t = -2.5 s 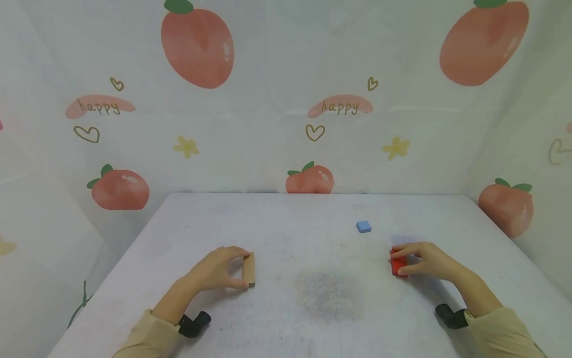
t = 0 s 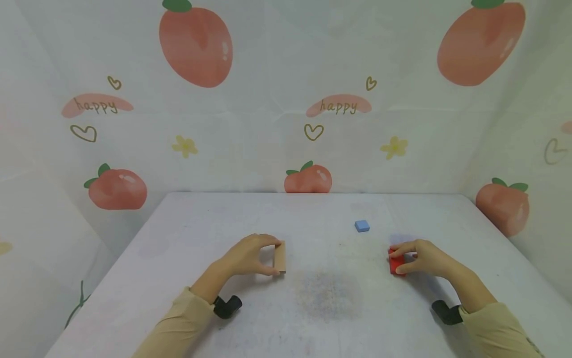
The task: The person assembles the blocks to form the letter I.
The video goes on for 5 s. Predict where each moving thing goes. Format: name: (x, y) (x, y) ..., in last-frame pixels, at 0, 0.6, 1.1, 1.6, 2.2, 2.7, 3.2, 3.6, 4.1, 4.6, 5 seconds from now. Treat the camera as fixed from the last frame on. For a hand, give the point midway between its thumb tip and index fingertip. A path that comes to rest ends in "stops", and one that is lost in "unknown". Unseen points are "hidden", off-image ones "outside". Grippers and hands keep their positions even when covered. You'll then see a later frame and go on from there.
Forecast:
natural wooden rectangular block: (280, 258) (293, 257) (303, 257) (313, 256) (319, 256) stops
left hand: (277, 260) (290, 260) (301, 259) (311, 259) (318, 258) stops

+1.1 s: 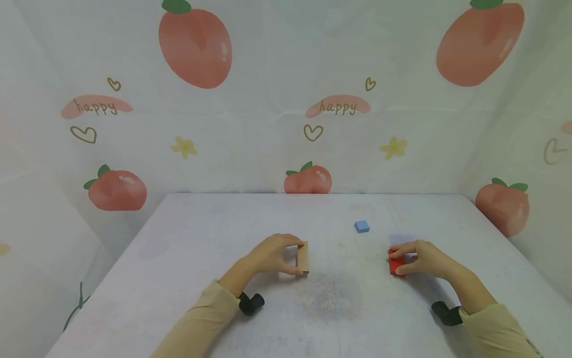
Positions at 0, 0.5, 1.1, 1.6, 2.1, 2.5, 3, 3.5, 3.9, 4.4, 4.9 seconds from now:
natural wooden rectangular block: (303, 258) (312, 257) (319, 256) stops
left hand: (301, 259) (310, 260) (317, 259) (320, 258) (321, 259) stops

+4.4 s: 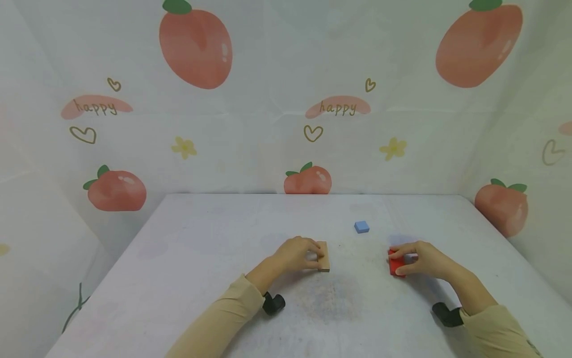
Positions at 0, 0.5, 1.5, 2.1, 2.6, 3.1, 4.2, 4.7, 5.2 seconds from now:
red rectangular block: (397, 263) (397, 263) (397, 263) (397, 263) (397, 262) (393, 261) (378, 259) (371, 259) (367, 260)
right hand: (392, 270) (391, 269) (402, 266) (401, 268) (400, 268) (396, 266) (380, 263) (373, 263) (369, 263)

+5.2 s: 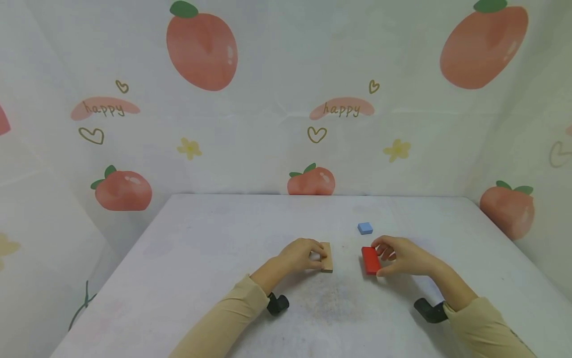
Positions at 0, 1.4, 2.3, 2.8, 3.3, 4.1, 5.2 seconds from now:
red rectangular block: (370, 261) (360, 264) (352, 267) (350, 270) (348, 272) (345, 275) (342, 279)
right hand: (373, 264) (362, 268) (355, 271) (352, 272) (350, 274) (347, 277) (345, 282)

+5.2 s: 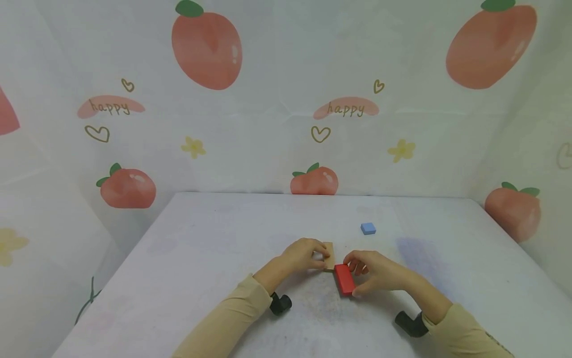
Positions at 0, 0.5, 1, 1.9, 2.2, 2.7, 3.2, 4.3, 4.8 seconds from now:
red rectangular block: (344, 279) (342, 281) (340, 284) (335, 286) stops
right hand: (347, 282) (345, 284) (343, 287) (337, 289) stops

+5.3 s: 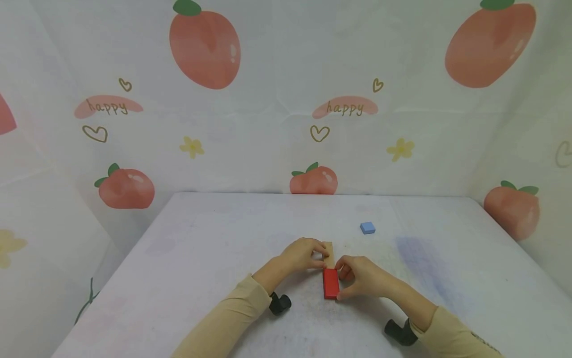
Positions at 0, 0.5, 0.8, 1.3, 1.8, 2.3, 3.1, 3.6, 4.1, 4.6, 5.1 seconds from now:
left hand: (325, 264) (327, 263) (327, 267) (330, 277) stops
right hand: (335, 287) (335, 287) (335, 287) (341, 281) (352, 269) (364, 251) (374, 234) (373, 230) stops

